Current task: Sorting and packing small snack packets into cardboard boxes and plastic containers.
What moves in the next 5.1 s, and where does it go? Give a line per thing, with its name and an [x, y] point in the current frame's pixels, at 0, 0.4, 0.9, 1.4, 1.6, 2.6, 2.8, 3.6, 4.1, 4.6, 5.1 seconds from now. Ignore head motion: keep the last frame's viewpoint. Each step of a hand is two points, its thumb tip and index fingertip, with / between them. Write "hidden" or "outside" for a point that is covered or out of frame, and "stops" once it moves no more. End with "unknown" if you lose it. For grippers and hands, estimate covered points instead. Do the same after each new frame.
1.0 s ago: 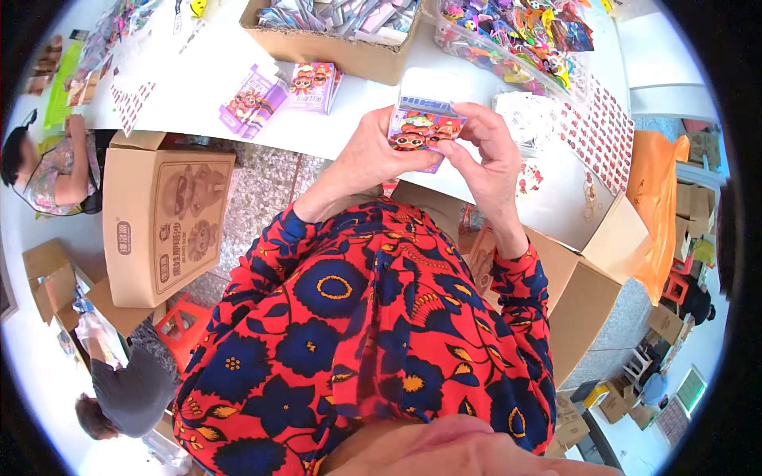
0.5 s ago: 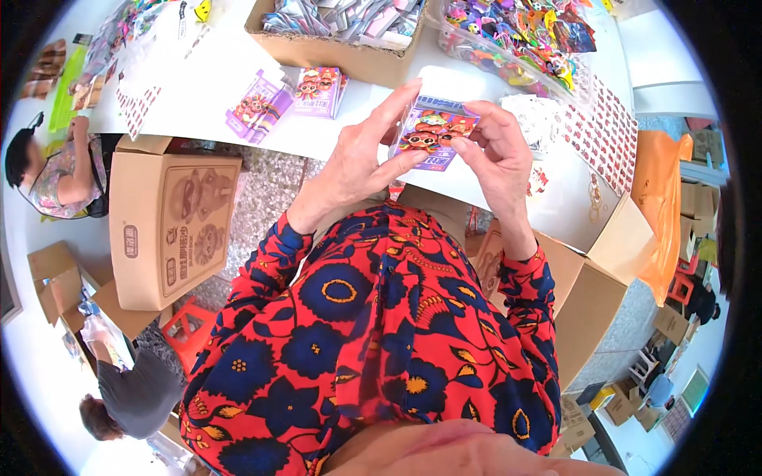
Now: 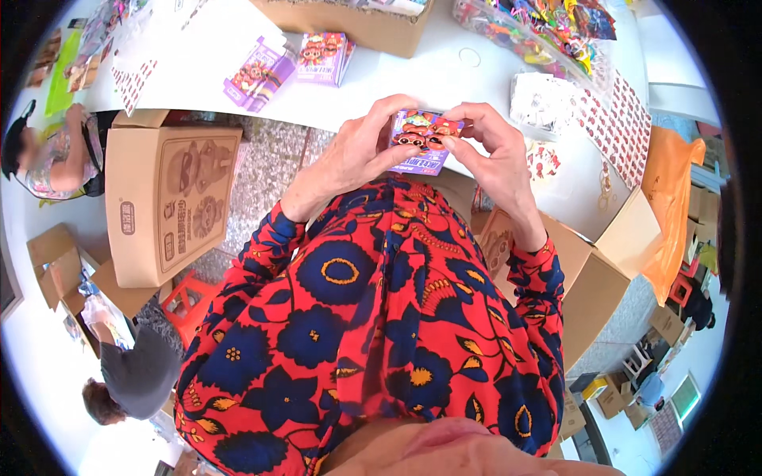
small purple cartoon box: [424, 139] [406, 192] [401, 193] [406, 196] [406, 197] [395, 192] [394, 189] [319, 50] [319, 44] [313, 48] [313, 48]
small purple cartoon box: [256, 74] [256, 74] [256, 74] [256, 74] [256, 74] [256, 74] [256, 74] [256, 74] [256, 74] [263, 66] [252, 56]
left hand: [414, 151]/[409, 102] [396, 200]/[396, 159] [379, 167]/[381, 138] [398, 170]/[403, 163] [398, 175]/[404, 169] [383, 187]/[395, 169] [387, 185]/[395, 160] [348, 77]/[315, 35] [338, 73]/[318, 30] [277, 75]/[246, 39] [264, 65]/[226, 36]
right hand: [445, 142]/[449, 107] [432, 181]/[429, 135] [427, 185]/[415, 174] [430, 179]/[418, 172] [430, 182]/[420, 175] [427, 188]/[416, 172] [424, 188]/[414, 168] [347, 60]/[357, 42] [350, 79]/[354, 57] [391, 106]/[382, 96] [400, 109]/[391, 101]

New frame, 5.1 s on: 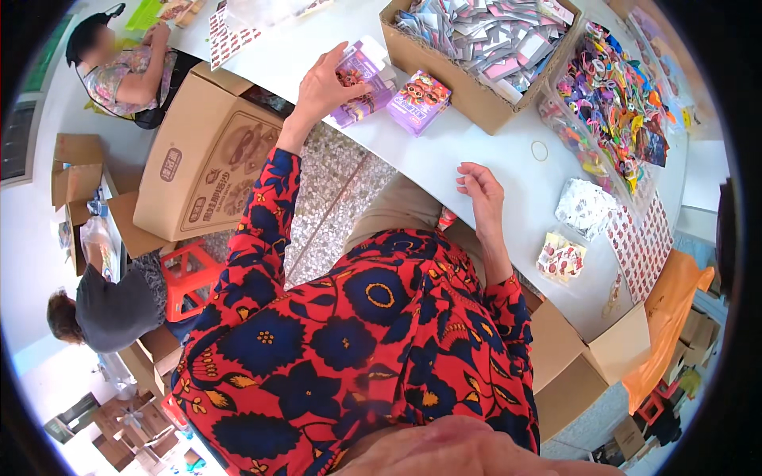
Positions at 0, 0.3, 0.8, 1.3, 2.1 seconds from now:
small purple cartoon box: [358, 75] [401, 78] [490, 141] [494, 154] [506, 164]
left hand: [365, 88]/[342, 44] [412, 101]/[382, 47] [498, 155]/[482, 90] [499, 170]/[492, 114] [497, 179]/[502, 110]
right hand: [466, 176]/[460, 166] [476, 163]/[478, 143] [494, 151]/[514, 127] [501, 163]/[519, 145] [529, 163]/[521, 135]

